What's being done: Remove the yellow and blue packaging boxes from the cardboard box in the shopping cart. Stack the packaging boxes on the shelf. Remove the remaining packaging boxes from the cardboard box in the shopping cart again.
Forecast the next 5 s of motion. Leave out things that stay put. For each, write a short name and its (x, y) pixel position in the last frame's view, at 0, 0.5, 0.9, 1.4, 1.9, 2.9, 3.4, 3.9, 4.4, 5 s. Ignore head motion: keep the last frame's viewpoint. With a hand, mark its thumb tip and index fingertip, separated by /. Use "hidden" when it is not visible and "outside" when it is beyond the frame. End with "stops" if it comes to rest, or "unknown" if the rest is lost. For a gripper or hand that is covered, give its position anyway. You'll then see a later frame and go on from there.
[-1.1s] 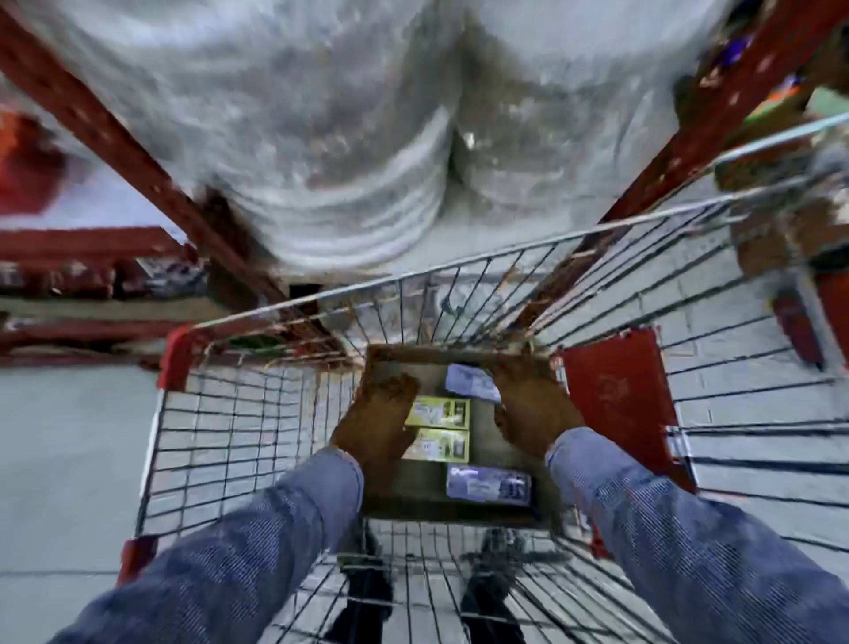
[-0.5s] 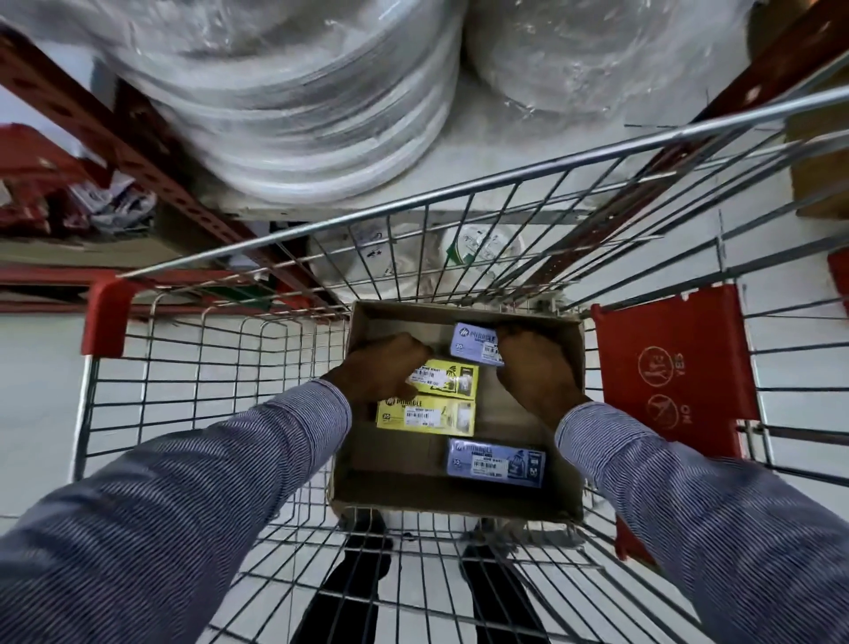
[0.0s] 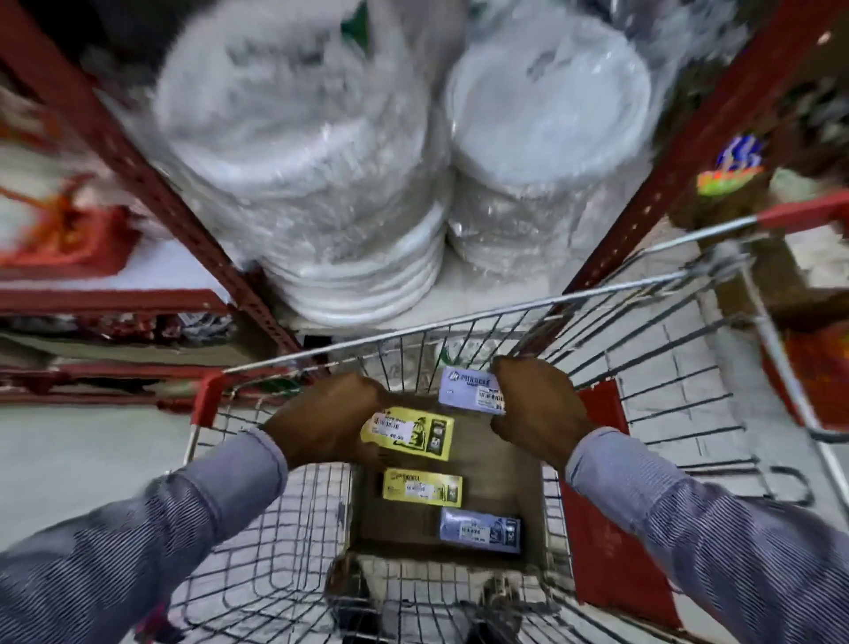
yellow packaging box: (406, 432) (98, 66) hidden hidden hidden hidden hidden hidden hidden hidden
yellow packaging box: (423, 487) (423, 487) (423, 487) (423, 487) (423, 487) (423, 487) (423, 487) (432, 487) (426, 468) (302, 240)
blue packaging box: (480, 530) (480, 530) (480, 530) (480, 530) (480, 530) (480, 530) (480, 530) (473, 525) (477, 510) (560, 358)
left hand: (396, 457)/(401, 415) outside unknown

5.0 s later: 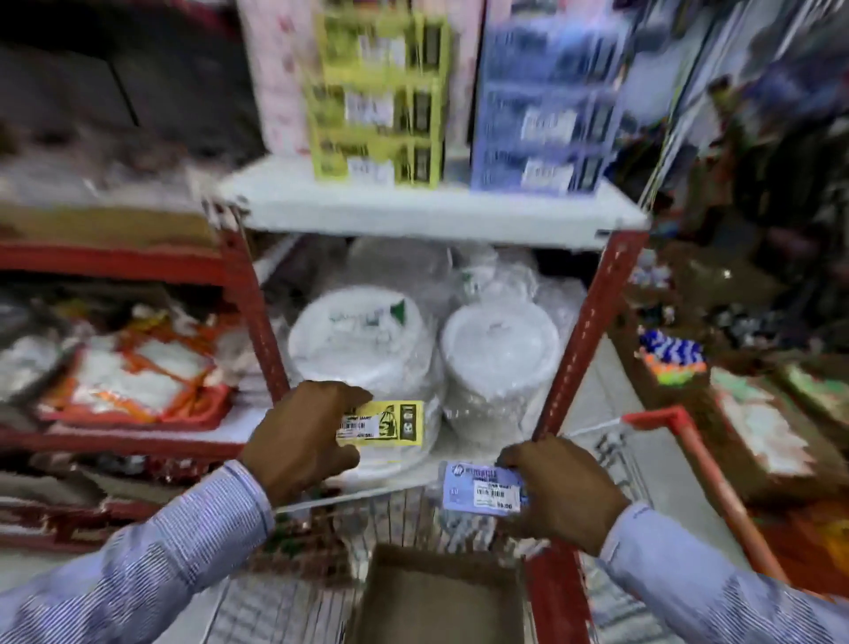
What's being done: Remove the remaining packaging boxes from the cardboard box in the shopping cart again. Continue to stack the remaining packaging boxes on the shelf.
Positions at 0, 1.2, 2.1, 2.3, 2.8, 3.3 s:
yellow packaging box: (373, 424) outside (360, 2) (357, 15) (359, 20) (352, 10)
blue packaging box: (492, 490) outside (557, 7) stops
left hand: (352, 462)/(367, 413) (353, 42)/outside (352, 54)/outside (328, 48)/outside (336, 46)/outside (461, 89)/outside
right hand: (505, 523)/(514, 487) (571, 62)/(584, 17) (407, 57)/outside (394, 66)/outside (393, 73)/outside (510, 98)/outside

